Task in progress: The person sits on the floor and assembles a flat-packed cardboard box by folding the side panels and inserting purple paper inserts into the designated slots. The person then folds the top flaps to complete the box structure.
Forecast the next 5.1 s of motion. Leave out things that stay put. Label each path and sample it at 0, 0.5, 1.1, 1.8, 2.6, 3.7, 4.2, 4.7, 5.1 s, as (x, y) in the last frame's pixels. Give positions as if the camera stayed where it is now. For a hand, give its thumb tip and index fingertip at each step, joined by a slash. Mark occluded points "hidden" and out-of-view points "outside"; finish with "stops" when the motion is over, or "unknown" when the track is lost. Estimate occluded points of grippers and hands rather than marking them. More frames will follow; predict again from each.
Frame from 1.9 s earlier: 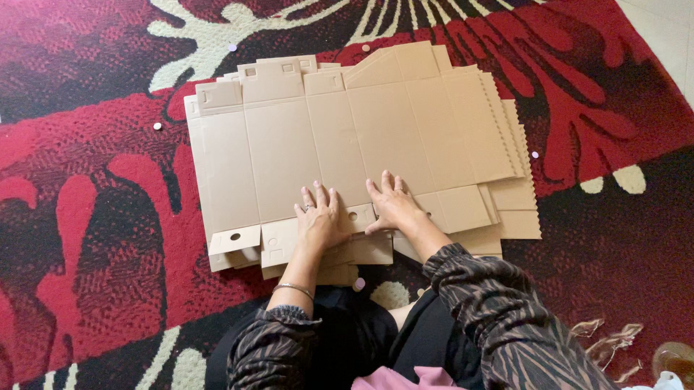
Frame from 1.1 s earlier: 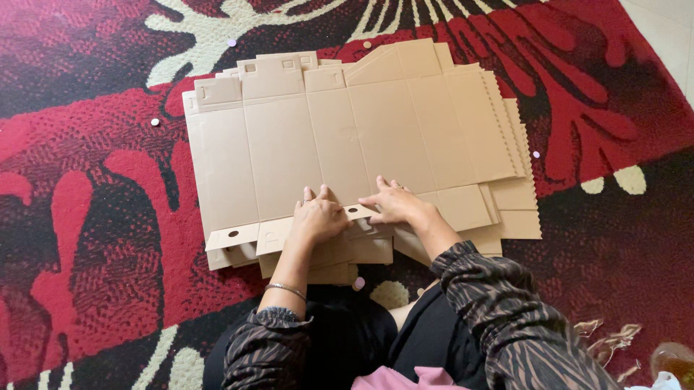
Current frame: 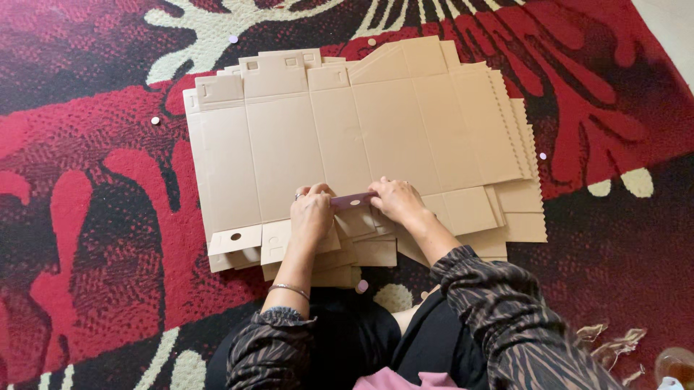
brown and purple cardboard box blank: (354, 149) (354, 149) (357, 151) (362, 151) (362, 150) (358, 149) (348, 151) (322, 152) (313, 146)
left hand: (335, 205)/(329, 205) (337, 208)/(326, 196) (336, 207)/(321, 188) (257, 257)/(281, 217) (285, 208)/(263, 204) (347, 218)/(344, 206) (312, 204)/(314, 210) (302, 211)/(296, 168) (341, 199)/(345, 196)
right hand: (364, 197)/(364, 189) (359, 194)/(371, 178) (360, 196)/(369, 175) (345, 231)/(323, 199) (332, 202)/(341, 178) (436, 234)/(402, 184) (438, 244)/(402, 192) (419, 239)/(391, 204) (406, 181)/(402, 170)

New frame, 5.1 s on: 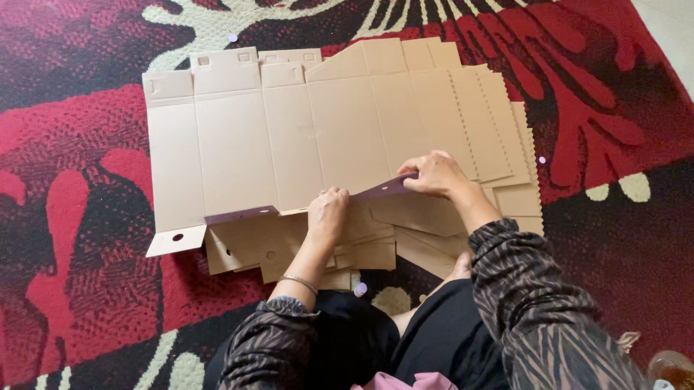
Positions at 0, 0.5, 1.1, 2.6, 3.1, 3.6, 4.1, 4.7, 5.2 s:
brown and purple cardboard box blank: (312, 146) (309, 144) (307, 146) (299, 144) (294, 136) (298, 133) (305, 135) stops
left hand: (340, 200)/(344, 197) (339, 181)/(343, 179) (336, 188)/(333, 164) (395, 186)/(372, 181) (377, 196)/(374, 189) (367, 192)/(369, 179) (372, 187)/(381, 179) (369, 176)/(370, 181) (356, 184)/(362, 165)
right hand: (405, 183)/(401, 172) (386, 174)/(386, 154) (368, 210)/(358, 185) (424, 167)/(410, 166) (376, 178)/(384, 142) (380, 196)/(366, 165) (377, 192)/(374, 182) (372, 191)/(368, 188) (371, 196)/(364, 175)

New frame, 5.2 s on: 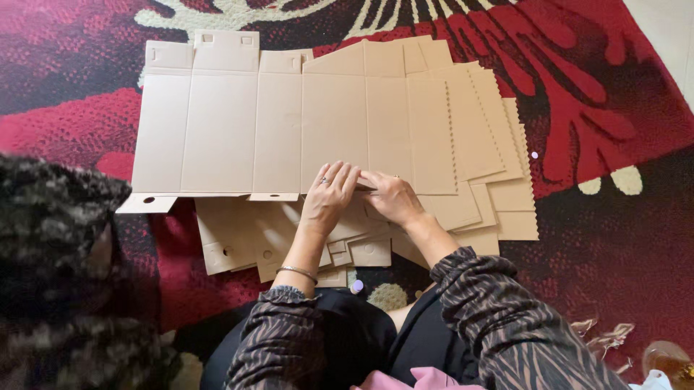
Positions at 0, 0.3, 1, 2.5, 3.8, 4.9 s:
brown and purple cardboard box blank: (300, 135) (301, 136) (364, 153) (377, 149) (375, 113) (372, 118)
left hand: (351, 183)/(356, 164) (350, 187)/(349, 189) (253, 196)/(228, 171) (266, 182)/(242, 160) (315, 214)/(312, 192) (327, 216)/(331, 218)
right hand: (367, 194)/(360, 173) (368, 192)/(357, 186) (480, 167)/(470, 156) (420, 231)/(407, 235) (344, 234)/(322, 207) (376, 233)/(354, 215)

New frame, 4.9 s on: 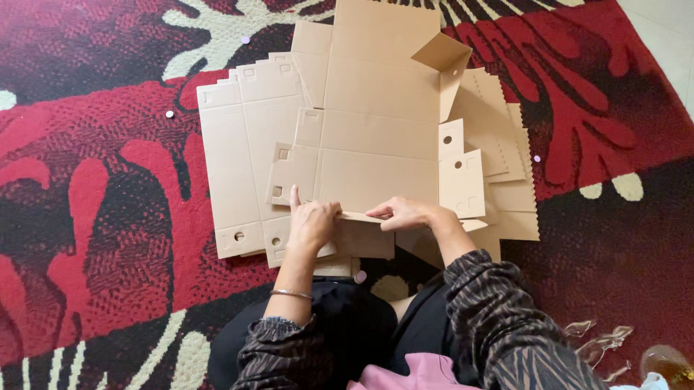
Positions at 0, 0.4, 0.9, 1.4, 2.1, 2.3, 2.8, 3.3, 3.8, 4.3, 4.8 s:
brown and purple cardboard box blank: (381, 119) (354, 116) (346, 108) (341, 106) stops
left hand: (333, 213)/(337, 215) (308, 208)/(316, 212) (341, 205)/(349, 203) (353, 219)/(362, 209) (396, 222)/(382, 217) (393, 217)/(379, 217) (386, 213)/(377, 222) (385, 217)/(373, 229) (396, 219)/(380, 235) (394, 228)/(396, 238) (389, 220)/(399, 221)
right hand: (380, 230)/(360, 213) (399, 221)/(396, 214) (386, 221)/(383, 201) (410, 184)/(416, 178) (414, 188)/(420, 182) (415, 187)/(418, 182) (429, 179)/(423, 170) (434, 180)/(426, 167) (433, 178)/(430, 160) (434, 176)/(428, 156) (426, 182)/(428, 162)

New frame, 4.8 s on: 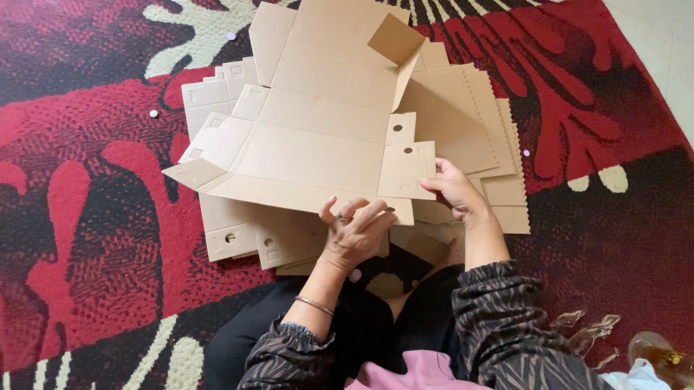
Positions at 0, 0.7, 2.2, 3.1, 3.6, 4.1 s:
brown and purple cardboard box blank: (329, 105) (324, 102) (340, 115) stops
left hand: (382, 218)/(393, 218) (362, 197)/(357, 172) (332, 212)/(337, 183) (330, 215)/(305, 189) (340, 213)/(334, 194) (340, 202)/(336, 190)
right hand: (418, 178)/(419, 159) (400, 186)/(413, 159) (374, 201)/(368, 196) (373, 206)/(362, 202) (385, 200)/(373, 196) (383, 190)/(380, 172)

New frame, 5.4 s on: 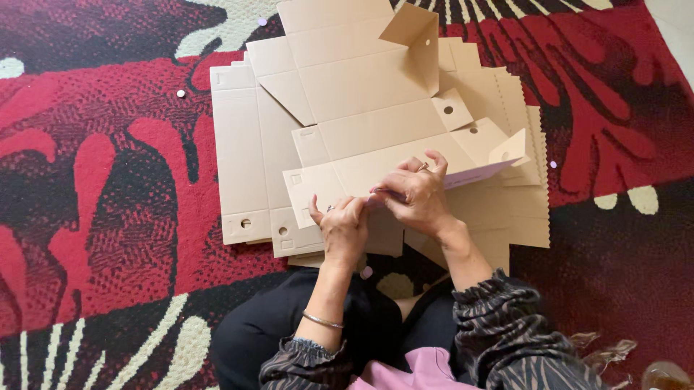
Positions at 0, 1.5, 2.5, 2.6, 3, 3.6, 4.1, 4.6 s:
brown and purple cardboard box blank: (372, 113) (368, 106) (372, 105) (370, 108) (374, 105) (368, 94) (355, 112) (335, 110)
left hand: (366, 206)/(369, 204) (355, 206)/(350, 178) (360, 211)/(342, 171) (355, 203)/(343, 169) (366, 195)/(353, 174) (361, 198)/(354, 169) (371, 217)/(349, 199) (309, 186)/(301, 181)
right hand: (375, 196)/(378, 192) (373, 204)/(374, 201) (368, 202)/(371, 195) (363, 202)/(368, 195) (385, 181)/(393, 173) (399, 183)/(409, 178) (406, 208)/(414, 199) (395, 223)/(392, 219)

